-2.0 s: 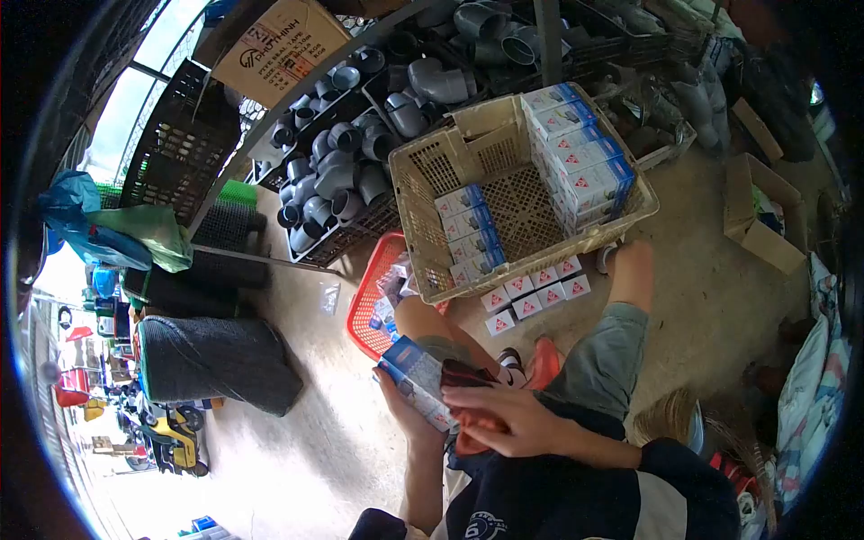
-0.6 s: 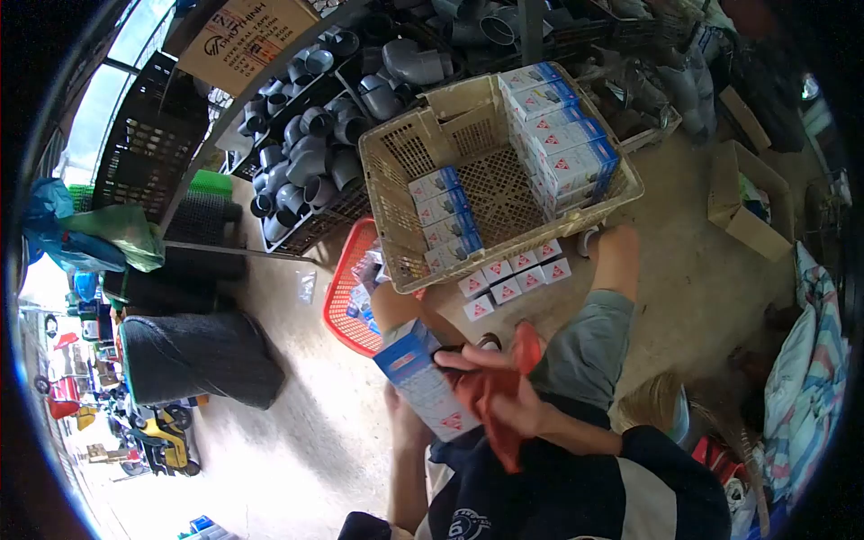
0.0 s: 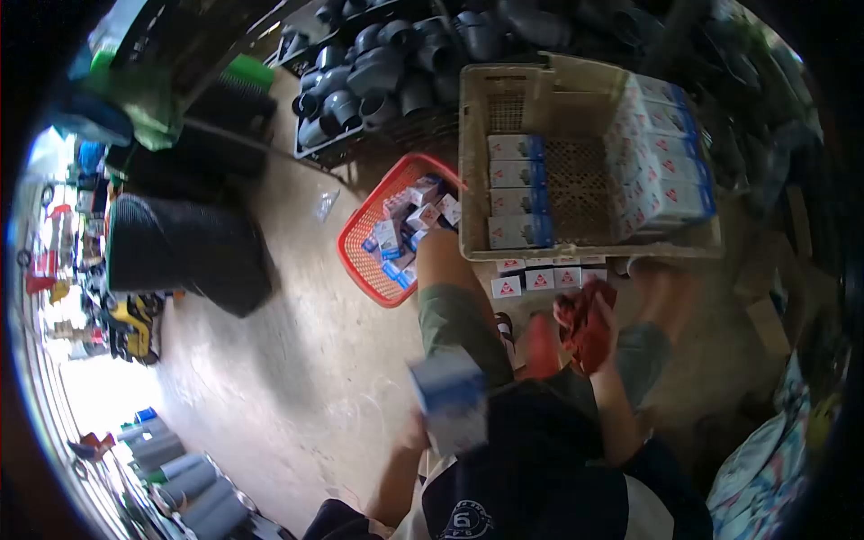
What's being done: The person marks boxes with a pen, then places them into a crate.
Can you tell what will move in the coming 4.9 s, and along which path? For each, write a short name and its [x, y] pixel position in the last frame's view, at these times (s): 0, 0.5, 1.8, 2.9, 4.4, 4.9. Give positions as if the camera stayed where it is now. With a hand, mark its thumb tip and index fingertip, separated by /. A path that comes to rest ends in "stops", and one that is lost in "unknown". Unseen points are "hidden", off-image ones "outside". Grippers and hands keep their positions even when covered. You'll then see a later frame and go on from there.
red cloth: [585, 325] [559, 348] [559, 299] [534, 304] [542, 310] [562, 304]
blue and white box: [451, 401] [389, 278] hidden hidden hidden hidden
blue and white box: hidden hidden [541, 232] [455, 380] [490, 342] [499, 347]
left hand: [409, 411]/[444, 376] [372, 275]/[389, 271] [534, 233]/[557, 234] [403, 344]/[461, 318] [460, 299]/[503, 291] [477, 303]/[512, 298]
right hand: [600, 298]/[581, 293] [561, 325]/[559, 324] [540, 298]/[546, 296] [552, 276]/[534, 278] [575, 276]/[560, 282] [590, 288]/[585, 264]

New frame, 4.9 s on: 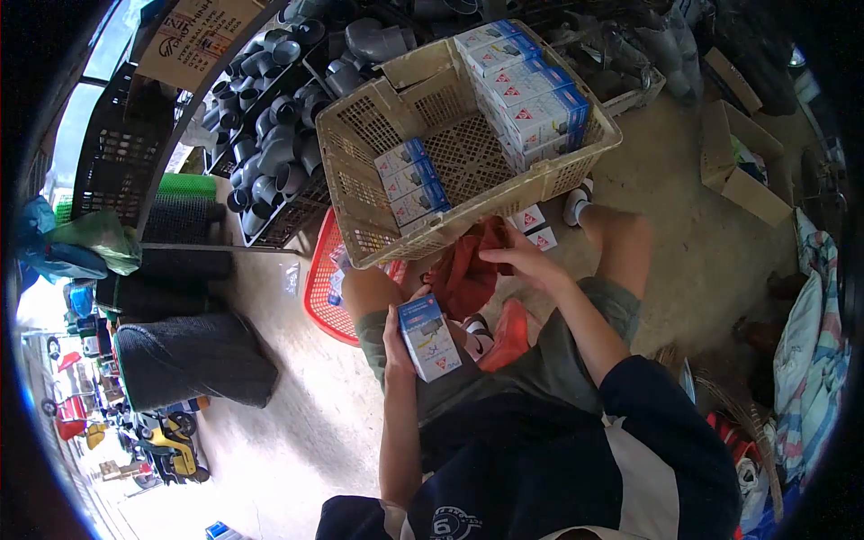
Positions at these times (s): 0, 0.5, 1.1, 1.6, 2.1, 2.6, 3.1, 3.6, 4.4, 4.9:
red cloth: [468, 273] [469, 274] [395, 343] [385, 337] [409, 325] [381, 363] [383, 291] [371, 340] [360, 385] [373, 361]
blue and white box: [429, 337] [422, 338] [438, 354] [450, 366] [447, 382] [426, 410] [431, 392] [425, 398] [352, 352] [343, 355]
left hand: [387, 304]/[426, 289] [378, 307]/[419, 289] [403, 307]/[426, 295] [411, 328]/[412, 307] [398, 337]/[410, 312] [362, 348]/[379, 312] [393, 358]/[392, 323] [365, 351]/[383, 322] [298, 346]/[337, 304] [274, 362]/[302, 313]
right hand: [484, 245]/[479, 226] [482, 253]/[484, 224] [416, 400]/[396, 341] [392, 318]/[393, 284] [429, 294]/[426, 289] [398, 406]/[367, 368] [392, 349]/[382, 292] [394, 373]/[370, 329] [386, 408]/[351, 377] [389, 381]/[369, 347]

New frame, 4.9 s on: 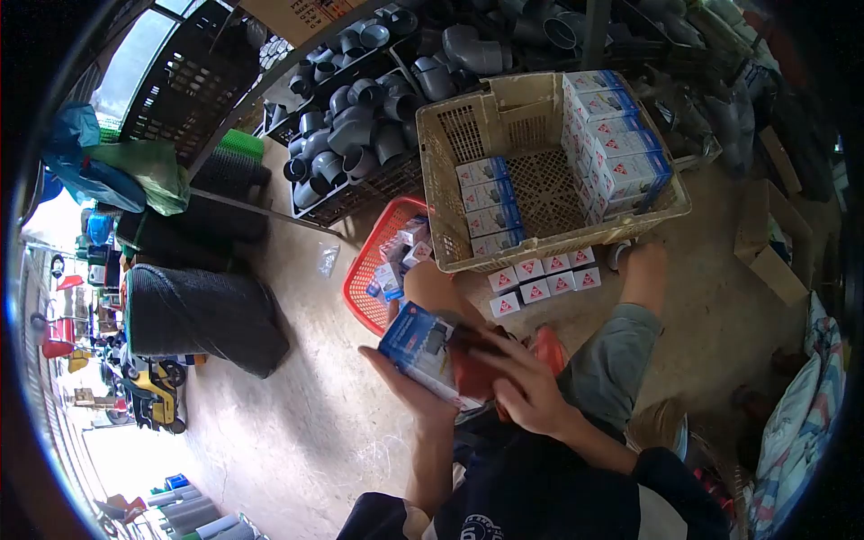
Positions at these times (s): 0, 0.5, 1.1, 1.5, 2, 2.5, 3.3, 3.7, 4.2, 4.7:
red cloth: [475, 364] [499, 368] [502, 320] [536, 308] [516, 334] [521, 352] [524, 363] [439, 423] [500, 379] [481, 367]
blue and white box: [432, 354] [461, 342] [505, 387] [528, 371] [502, 377] [509, 364] [484, 392] [440, 369] [451, 410] [441, 367]
left hand: [358, 349]/[393, 304] [433, 332]/[427, 303] [474, 342]/[469, 318] [501, 348]/[483, 309] [464, 340]/[472, 311] [443, 345]/[455, 299] [439, 351]/[469, 306] [375, 340]/[418, 288] [377, 357]/[420, 302] [415, 326]/[446, 297]
right hand: [487, 385]/[473, 351] [501, 389]/[492, 343] [505, 360]/[504, 309] [540, 325]/[526, 302] [512, 363]/[512, 311] [525, 344]/[512, 320] [538, 332]/[519, 322] [464, 431]/[433, 394] [501, 348]/[466, 338] [471, 381]/[486, 308]

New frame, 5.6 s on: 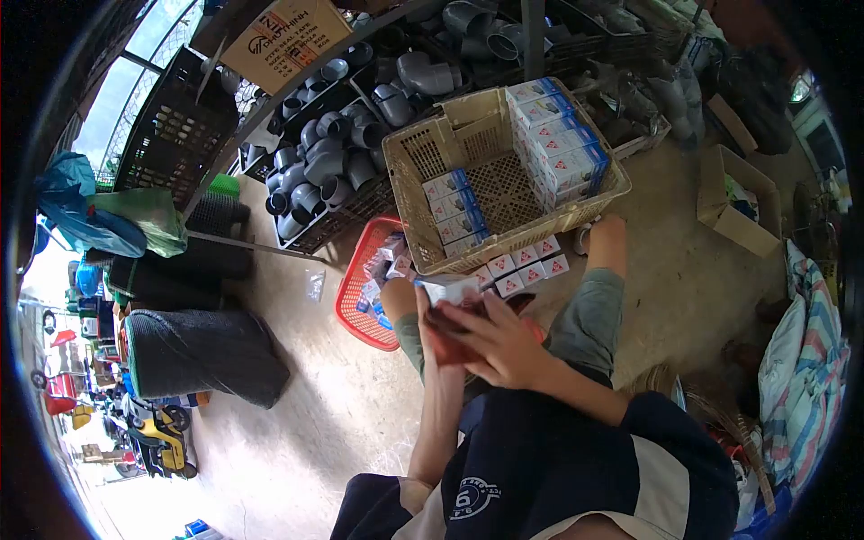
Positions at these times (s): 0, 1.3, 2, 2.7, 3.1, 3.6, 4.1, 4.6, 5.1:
red cloth: [452, 337] [402, 352] [541, 313] [537, 315] [530, 310] [521, 307] [557, 286] [557, 281] [533, 289]
blue and white box: [451, 300] hidden [379, 323] [377, 271] stops
blue and white box: [444, 185] [444, 185] [444, 185] [444, 185] [444, 185] [444, 185] [453, 181] [454, 180] [458, 169]
left hand: [420, 297]/[442, 274] [440, 355]/[415, 332] [364, 320]/[372, 318] [398, 339]/[406, 338] [429, 353]/[408, 349] [468, 177]/[466, 160] [456, 194]/[451, 173] [454, 192]/[447, 171] [456, 180]/[447, 151]
right hand: [467, 361]/[449, 320] [407, 339]/[397, 313] [546, 293]/[533, 296] [542, 294]/[531, 300] [514, 296]/[528, 298] [507, 296]/[515, 296] [522, 287]/[523, 286] [522, 284]/[523, 283] [512, 278]/[519, 282]

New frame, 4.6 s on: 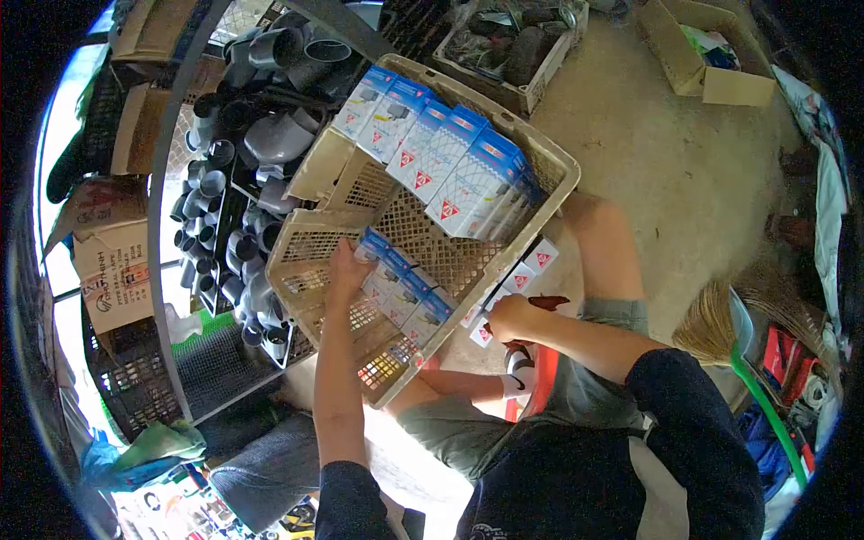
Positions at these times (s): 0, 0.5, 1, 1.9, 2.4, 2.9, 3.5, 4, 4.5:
red cloth: [543, 304] [517, 331] [479, 418] outside outside [366, 538] outside outside outside
blue and white box: [366, 251] [339, 278] [412, 486] [409, 521] [404, 511] [437, 521] [391, 512] [423, 519] [362, 509]
left hand: [374, 265]/[352, 247] [345, 292]/[313, 268] [382, 492]/[404, 465] [394, 518]/[418, 502] [386, 510]/[403, 489] [393, 510]/[419, 486] [365, 526]/[376, 488] [419, 532]/[421, 494] [362, 522]/[368, 502]
right hand: [501, 333]/[503, 325] [486, 334]/[497, 328] [461, 386]/[456, 385] outside outside outside [392, 537]/[410, 532] [347, 533]/[359, 528] outside

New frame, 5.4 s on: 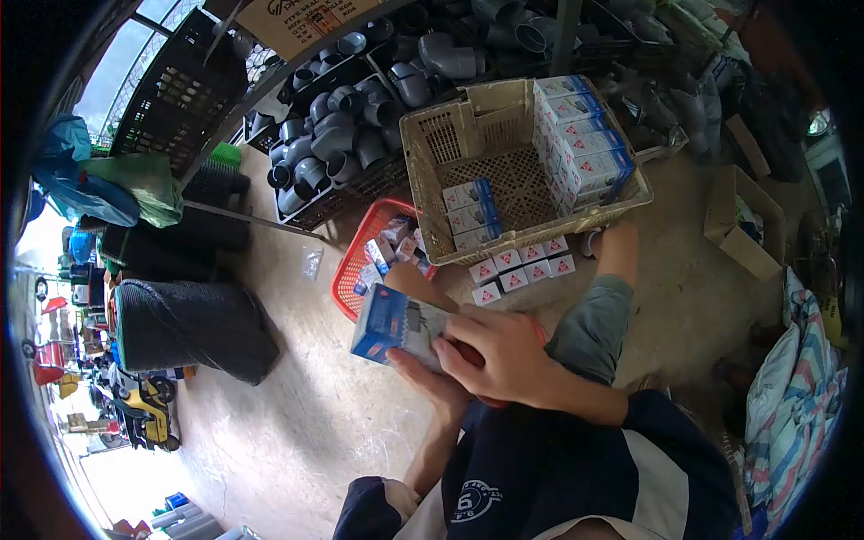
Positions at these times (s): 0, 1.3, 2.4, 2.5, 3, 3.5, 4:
red cloth: [470, 358] [455, 380] [503, 330] [506, 315] [497, 334] [494, 346] [502, 354]
blue and white box: [402, 329] [426, 309] [460, 324] [465, 320] [456, 322] [455, 343] [439, 336]
left hand: [386, 352]/[404, 316] [396, 318]/[434, 297] [419, 317]/[479, 306] [444, 316]/[503, 314] [425, 311]/[478, 305] [432, 322]/[477, 314] [394, 345]/[418, 315]
right hand: [445, 348]/[454, 337] [428, 378]/[443, 371] [465, 381]/[481, 375] [467, 387]/[481, 379] [468, 372]/[488, 368] [463, 339]/[482, 335] [476, 317]/[486, 326]

